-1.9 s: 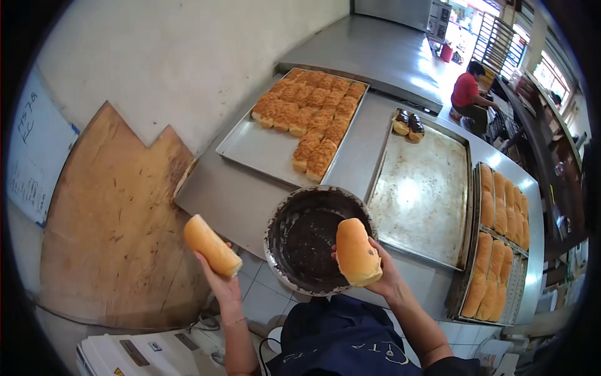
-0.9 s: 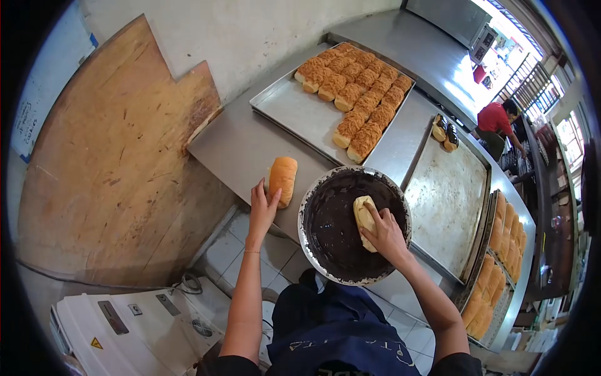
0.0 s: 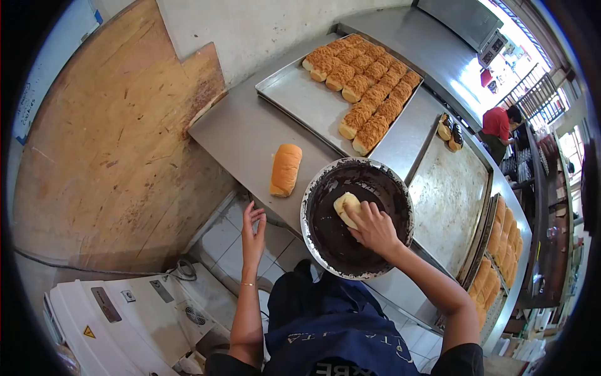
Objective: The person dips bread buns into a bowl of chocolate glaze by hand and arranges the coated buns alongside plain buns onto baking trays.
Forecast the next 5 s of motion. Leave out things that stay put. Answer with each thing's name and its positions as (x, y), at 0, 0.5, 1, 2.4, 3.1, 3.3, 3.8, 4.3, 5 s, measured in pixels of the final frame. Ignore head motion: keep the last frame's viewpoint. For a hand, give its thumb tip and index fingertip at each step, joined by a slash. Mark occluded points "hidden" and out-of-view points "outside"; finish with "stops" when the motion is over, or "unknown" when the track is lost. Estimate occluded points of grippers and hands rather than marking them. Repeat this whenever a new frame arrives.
golden bread bun: (351, 213) (357, 214) (382, 231) (381, 234) (380, 231) (355, 221) (381, 232) (386, 229) (368, 233)
left hand: (264, 216)/(254, 202) (264, 218)/(255, 204) (260, 221)/(255, 208) (252, 229)/(247, 217) (253, 228)/(248, 217) unknown
right hand: (353, 229)/(347, 205) (357, 222)/(359, 197) (375, 232)/(368, 217) (376, 233)/(366, 220) (377, 221)/(368, 214) (356, 227)/(347, 204) (373, 226)/(367, 219) (390, 213)/(376, 224) (364, 232)/(354, 218)

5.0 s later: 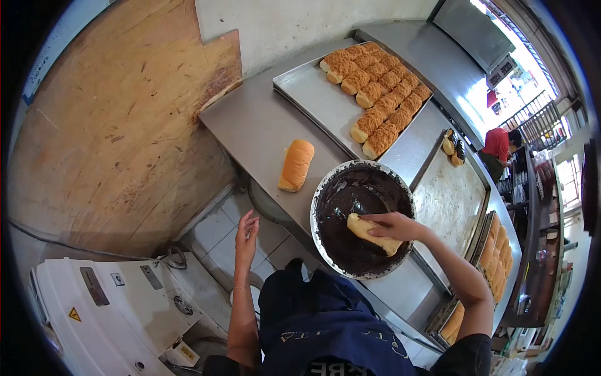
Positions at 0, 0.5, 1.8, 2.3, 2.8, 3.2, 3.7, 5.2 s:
golden bread bun: (374, 234) (383, 216) (372, 209) (361, 216) (367, 217) (423, 215) (489, 215) (473, 163)
right hand: (370, 232)/(361, 219) (380, 225)/(377, 201) (375, 223)/(371, 202) (368, 229)/(356, 207) (373, 205)/(358, 206) (424, 215)/(411, 211) (496, 259)/(496, 241) (461, 171)/(471, 176)

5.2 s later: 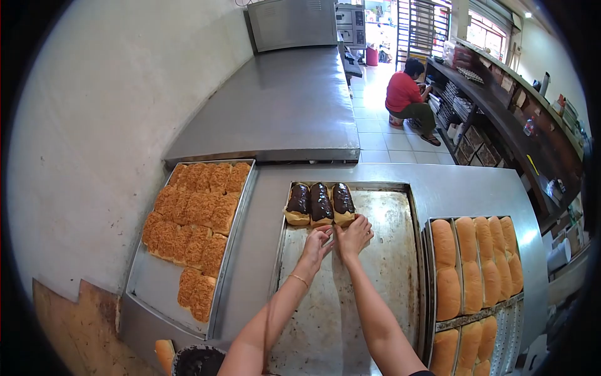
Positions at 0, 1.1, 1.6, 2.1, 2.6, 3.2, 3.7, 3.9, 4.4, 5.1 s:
golden bread bun: (481, 369) (481, 369) (481, 369) outside outside stops
left hand: (326, 237)/(328, 227) (477, 361)/(488, 353) (497, 355)/(500, 346) (490, 358)/(500, 346) (476, 356)/(484, 346) (480, 354)/(485, 344) (481, 353)/(482, 343) (482, 352)/(482, 343) (482, 352)/(482, 344) (479, 359)/(483, 352)
right hand: (337, 226)/(357, 216) outside/(490, 374) outside/(492, 374) (485, 373)/(486, 362) (492, 335)/(489, 326) (494, 336)/(494, 327) (496, 326)/(491, 317) (497, 326)/(497, 316) (499, 328)/(503, 319) (512, 340)/(500, 334)

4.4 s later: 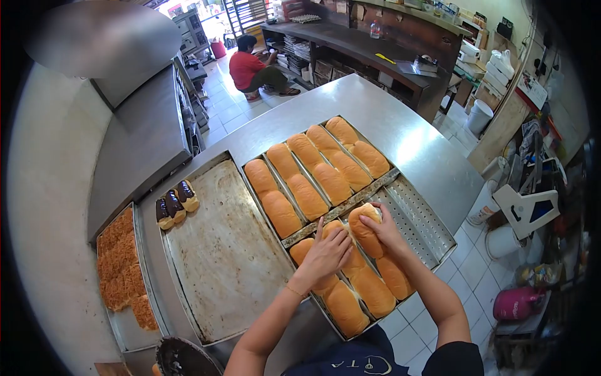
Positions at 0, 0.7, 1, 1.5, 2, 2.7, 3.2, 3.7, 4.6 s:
golden bread bun: (367, 229) (369, 230) (369, 231) (369, 232) (369, 232) (358, 246) (224, 313) outside outside
golden bread bun: (394, 276) (394, 276) (394, 276) (395, 275) (403, 269) (403, 293) (303, 342) (197, 357) (190, 366)
left hand: (351, 248)/(348, 240) (356, 256)/(358, 247) (373, 294)/(381, 279) (386, 317)/(395, 299) (393, 324)/(393, 305) (359, 254)/(364, 244) (201, 315)/(229, 301) outside (151, 374)/(152, 375)
right hand: (361, 217)/(367, 206) (388, 221)/(380, 220) (386, 250)/(384, 237) (390, 287)/(396, 253) (397, 274)/(394, 252) (407, 302)/(397, 279) (314, 358)/(289, 330) (200, 354)/(191, 352) (196, 371)/(176, 360)

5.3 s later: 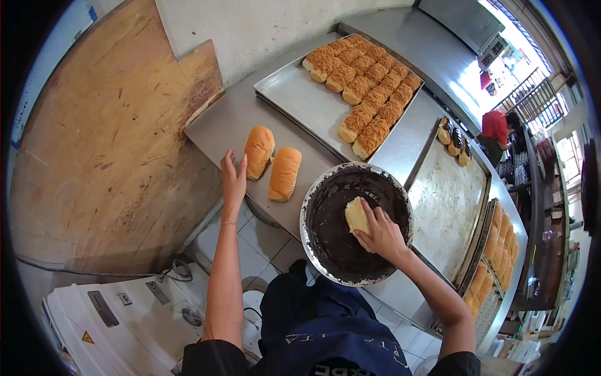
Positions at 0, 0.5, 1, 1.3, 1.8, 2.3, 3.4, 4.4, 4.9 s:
golden bread bun: (359, 221) (353, 219) (354, 223) (370, 236) (397, 238) (371, 227) (368, 226) (347, 226) (343, 229)
left hand: (244, 157)/(231, 149) (232, 187)/(221, 175) (229, 196)/(220, 184) (228, 198)/(221, 186) (222, 205)/(218, 194) (225, 209)/(223, 199) (233, 211)/(233, 201) (240, 209)/(238, 196) (241, 206)/(241, 195)
right hand: (357, 232)/(364, 198) (349, 235)/(354, 203) (352, 233)/(356, 204) (364, 240)/(360, 212) (399, 223)/(389, 231) (369, 237)/(361, 210) (367, 236)/(362, 209) (357, 239)/(345, 219) (352, 241)/(340, 221)

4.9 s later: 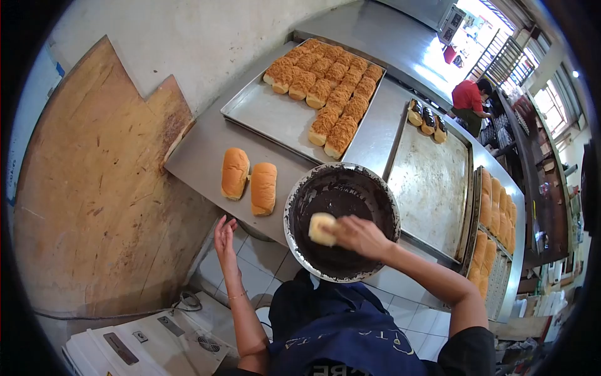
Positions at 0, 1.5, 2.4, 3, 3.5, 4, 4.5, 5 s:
golden bread bun: (263, 189) (263, 189) (263, 189) (263, 189) (263, 189) (263, 189) (264, 184) (358, 213)
golden bread bun: (327, 229) (402, 196) (463, 166) (460, 139) (459, 136) (453, 138) stops
left hand: (227, 227)/(225, 217) (370, 185)/(379, 173) (447, 159)/(449, 155) (442, 148)/(442, 142) (447, 146)/(448, 142) (337, 135)/(324, 130) (275, 195)/(249, 175) (363, 236)/(339, 199)
right hand: (338, 239)/(322, 222) (454, 219)/(427, 206) (454, 181)/(463, 182) (451, 149)/(460, 152) (447, 147)/(458, 148) (447, 166)/(457, 163) (438, 177)/(439, 164) (378, 206)/(348, 200)

